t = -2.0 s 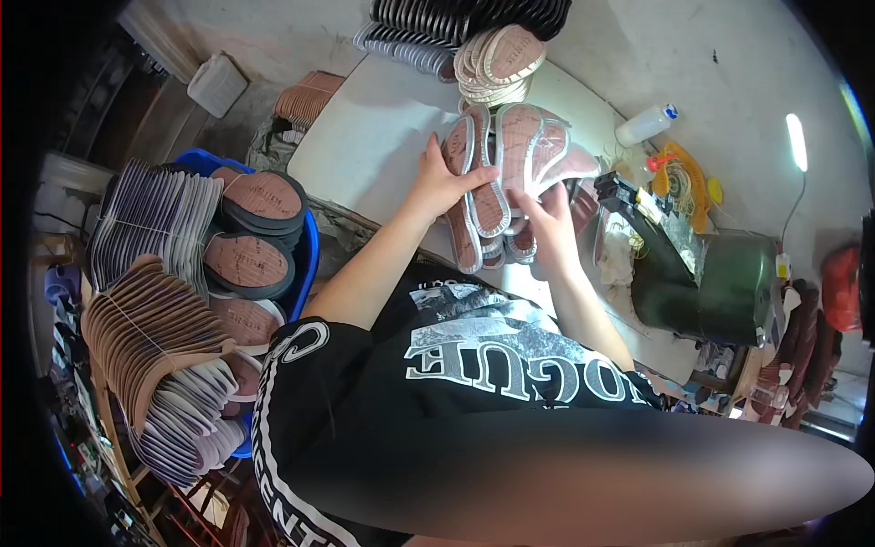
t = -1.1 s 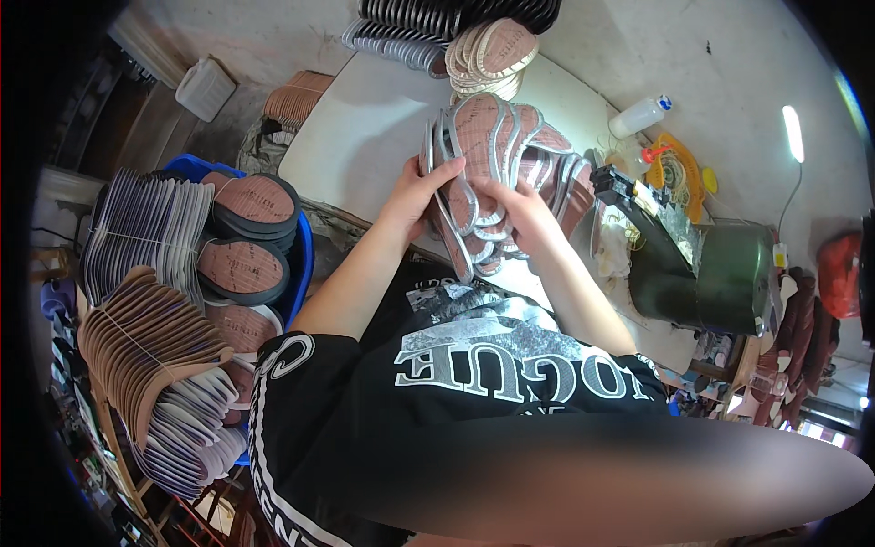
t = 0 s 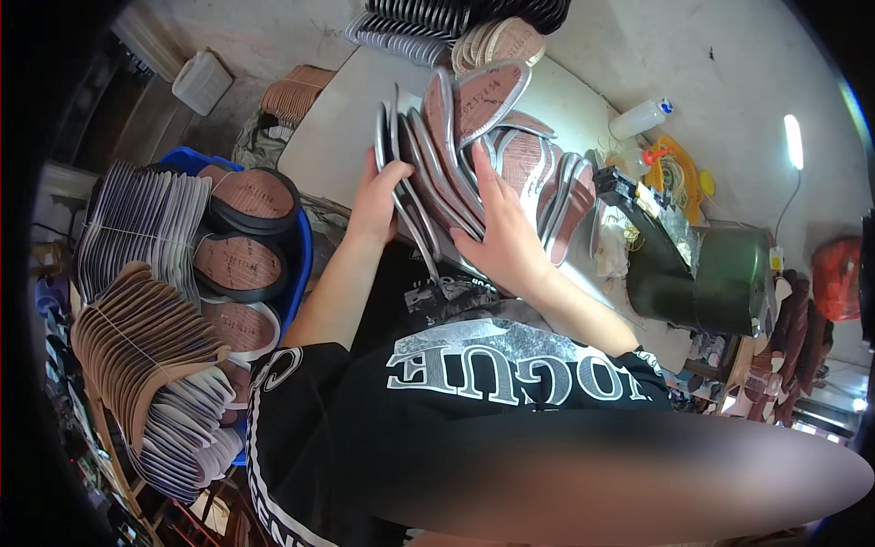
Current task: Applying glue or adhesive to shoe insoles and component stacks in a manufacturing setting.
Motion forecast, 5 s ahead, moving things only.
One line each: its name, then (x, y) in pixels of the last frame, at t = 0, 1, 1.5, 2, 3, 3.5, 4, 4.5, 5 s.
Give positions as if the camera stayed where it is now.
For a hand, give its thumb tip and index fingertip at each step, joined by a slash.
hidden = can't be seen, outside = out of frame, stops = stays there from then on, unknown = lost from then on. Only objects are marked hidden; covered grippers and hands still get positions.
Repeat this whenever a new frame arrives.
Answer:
stack of silver-edged insoles: (435, 171) (407, 182) (417, 169) (417, 167) (419, 161) (410, 165) (401, 172) (412, 175) (411, 175)
left hand: (407, 166)/(403, 144) (417, 171)/(361, 154) (452, 190)/(381, 130) (430, 184)/(369, 127) (420, 219)/(331, 139) (410, 186)/(347, 154) (418, 164)/(352, 128) (429, 173)/(385, 113) (427, 178)/(382, 116)
right hand: (459, 232)/(489, 151) (420, 237)/(454, 164) (450, 138)/(445, 132) (514, 145)/(518, 129) (424, 216)/(432, 156) (409, 170)/(446, 159) (424, 197)/(434, 179) (507, 204)/(542, 181) (452, 231)/(473, 185)

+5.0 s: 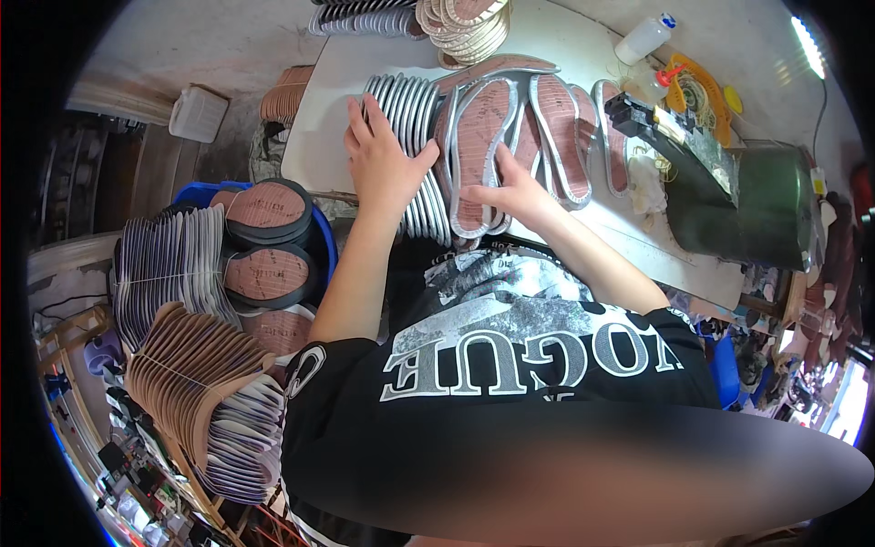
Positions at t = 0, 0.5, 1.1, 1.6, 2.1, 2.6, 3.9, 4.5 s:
stack of silver-edged insoles: (413, 148) (415, 144) (431, 154) (417, 157) (415, 134) hidden (411, 152) (419, 147)
left hand: (430, 146)/(366, 98) (439, 140)/(368, 97) (432, 127)/(368, 98) (416, 138)/(349, 108) (446, 135)/(369, 96) unknown
right hand: (469, 193)/(482, 142) (477, 195)/(486, 132) (455, 203)/(486, 125) (458, 205)/(485, 125) (434, 220)/(454, 143) (546, 147)/(578, 124) (525, 153)/(566, 121) (511, 91)/(500, 92)

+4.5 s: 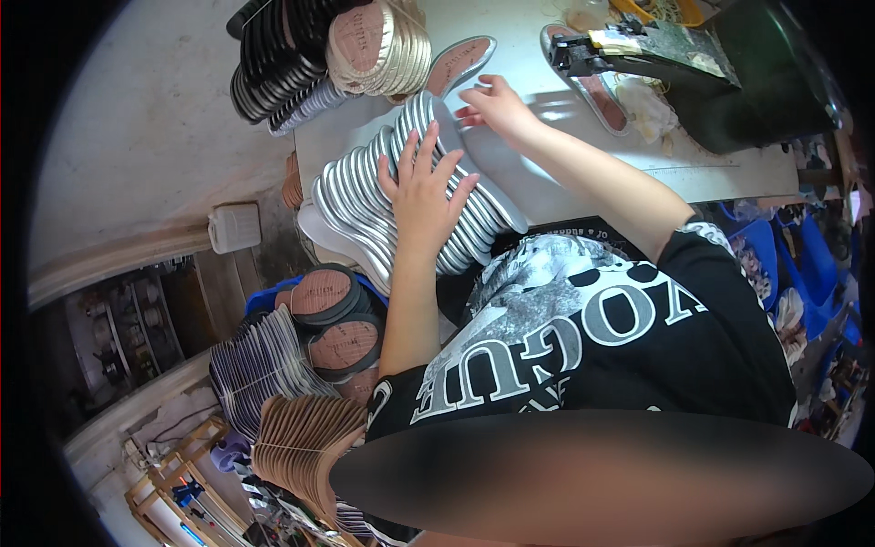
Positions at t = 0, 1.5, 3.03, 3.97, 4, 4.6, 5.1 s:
silver-edged insole: (592, 88) (555, 98) hidden hidden hidden hidden hidden
white rubber band: hidden hidden (508, 140) (538, 182) (538, 178) (537, 143) (533, 120)
left hand: (475, 181)/(458, 158) (472, 182)/(455, 157) (480, 182)/(471, 153) (479, 183)/(470, 156) (479, 183)/(470, 155) (363, 225)/(318, 229) (354, 235)/(320, 242)
right hand: (466, 92)/(459, 97) (566, 99)/(583, 83) (537, 124)/(508, 108) (522, 152)/(522, 159) (526, 145)/(525, 151) (530, 140)/(507, 129) (521, 117)/(538, 115)

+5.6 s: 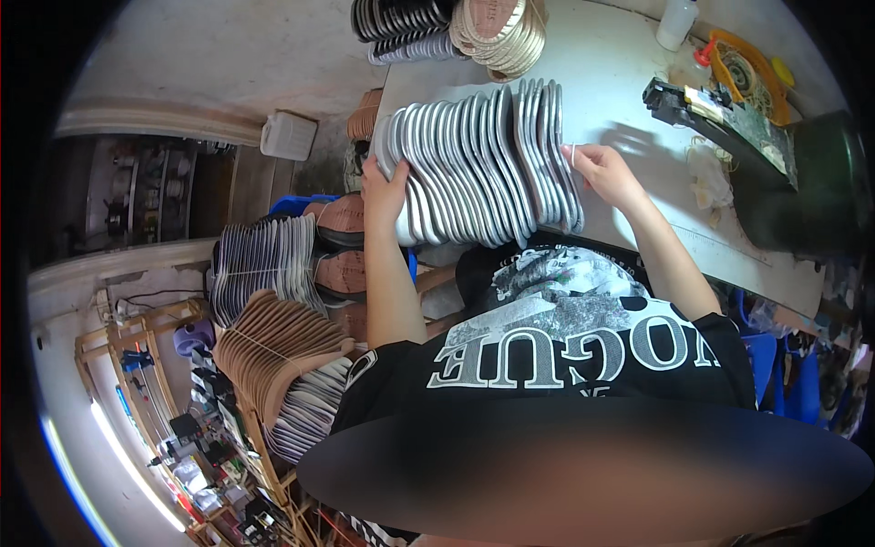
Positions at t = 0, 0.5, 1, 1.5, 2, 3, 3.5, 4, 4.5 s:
stack of silver-edged insoles: (479, 164) (503, 159) (562, 162) (551, 191) (561, 182) (552, 192) (563, 196) stops
white rubber band: (571, 156) (540, 125) (554, 83) (525, 116) (631, 134) (617, 139) (620, 148) (619, 159) (607, 147)
left hand: (405, 164)/(370, 161) (430, 174)/(442, 174) (546, 239)/(542, 235) (451, 174)/(450, 172) (514, 109)/(507, 113) (472, 117)/(476, 95) (538, 141)/(524, 111) (612, 149)/(627, 139) (603, 145)/(579, 130)
right hand: (565, 148)/(565, 166) (532, 123)/(567, 140) (546, 81)/(566, 102) (522, 116)/(542, 127) (618, 123)/(627, 121) (609, 133)/(611, 112) (608, 140)/(618, 123) (609, 168)/(618, 135) (608, 168)/(618, 135)

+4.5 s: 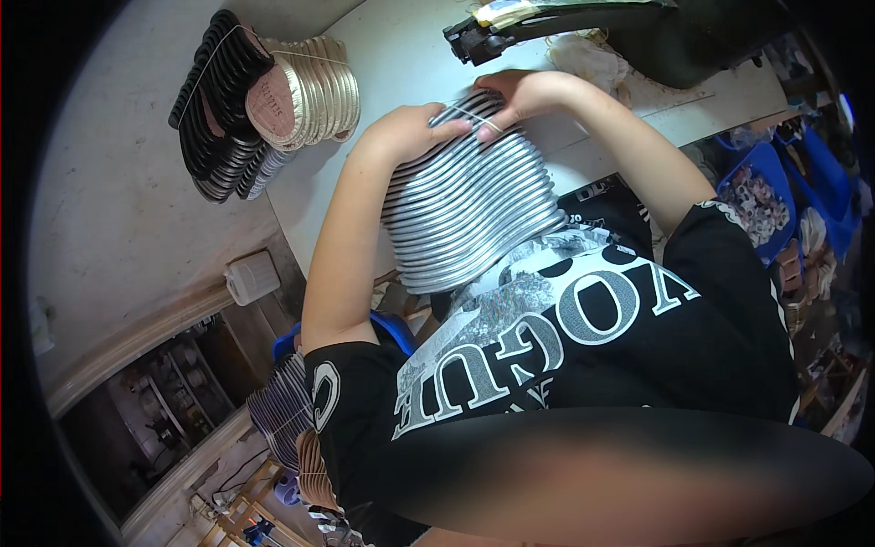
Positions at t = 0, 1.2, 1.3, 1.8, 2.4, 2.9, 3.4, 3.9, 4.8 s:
stack of silver-edged insoles: (469, 194) (416, 218) (415, 214) (366, 218) (427, 174) (427, 181) (160, 115) (177, 108) (177, 108)
white rubber band: (473, 118) (416, 211) (413, 199) (378, 237) (426, 215) (437, 211) (133, 99) hidden hidden
stack of tan insoles: (312, 468) (312, 468) (312, 468) (312, 468) (312, 468) (312, 468) (312, 468) (312, 468) (338, 454)
thin pale rubber band: (330, 472) (330, 472) (330, 472) (330, 472) (330, 472) (330, 472) (330, 472) (330, 466) (330, 453)
left hand: (465, 122)/(439, 123) (349, 217)/(361, 227) (348, 208)/(339, 212) (314, 237)/(280, 216) (406, 253)/(374, 210) (402, 254)/(376, 220) (101, 205)/(140, 165) (219, 205)/(225, 195) (370, 454)/(372, 474)
right hand: (485, 139)/(479, 95) (490, 206)/(492, 178) (480, 172)/(487, 156) (391, 207)/(385, 150) (482, 187)/(469, 145) (491, 214)/(477, 176) (195, 43)/(247, 27) (216, 74)/outside (331, 390)/(305, 371)

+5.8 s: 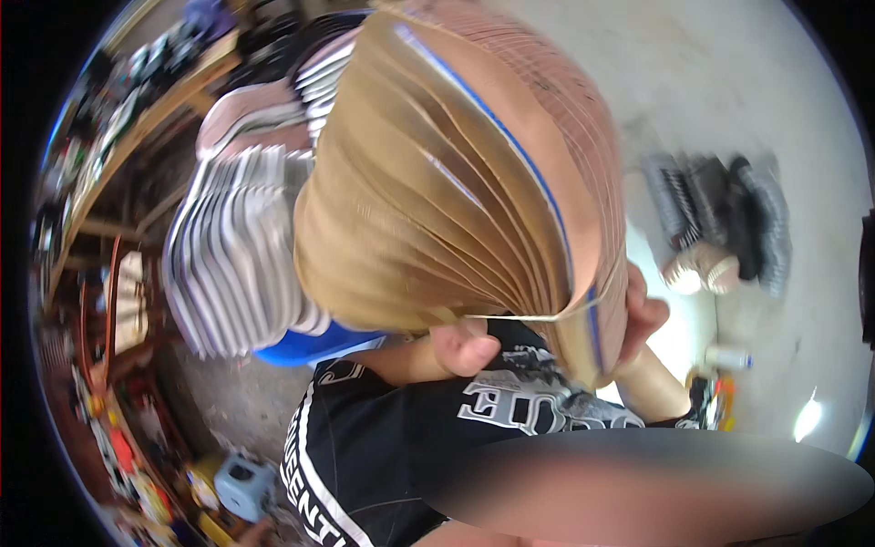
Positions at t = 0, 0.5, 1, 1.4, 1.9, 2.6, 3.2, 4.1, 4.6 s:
stack of tan insoles: (458, 191) (660, 297) (627, 277) (624, 274) (617, 282) (639, 288) (623, 284) (681, 333) (681, 333)
thin pale rubber band: (526, 316) (645, 306) (622, 268) (613, 254) (611, 353) hidden hidden hidden hidden
tan-edged pink insole: hidden hidden hidden hidden hidden hidden (669, 336) (717, 397) (701, 388)
left hand: (489, 307)/(450, 218) (611, 257)/(613, 255) (613, 238)/(593, 222) (641, 239)/(635, 201) (644, 250)/(637, 209) (631, 356)/(654, 330) (628, 354)/(638, 335) (727, 394)/(727, 384) (717, 369)/(713, 357)
right hand: (551, 342)/(615, 286) (615, 375)/(644, 350) (620, 298)/(620, 284) (600, 261)/(620, 250) (606, 376)/(603, 371) (675, 341)/(691, 331) (664, 364)/(660, 360) (708, 416)/(698, 409) (687, 423)/(675, 414)

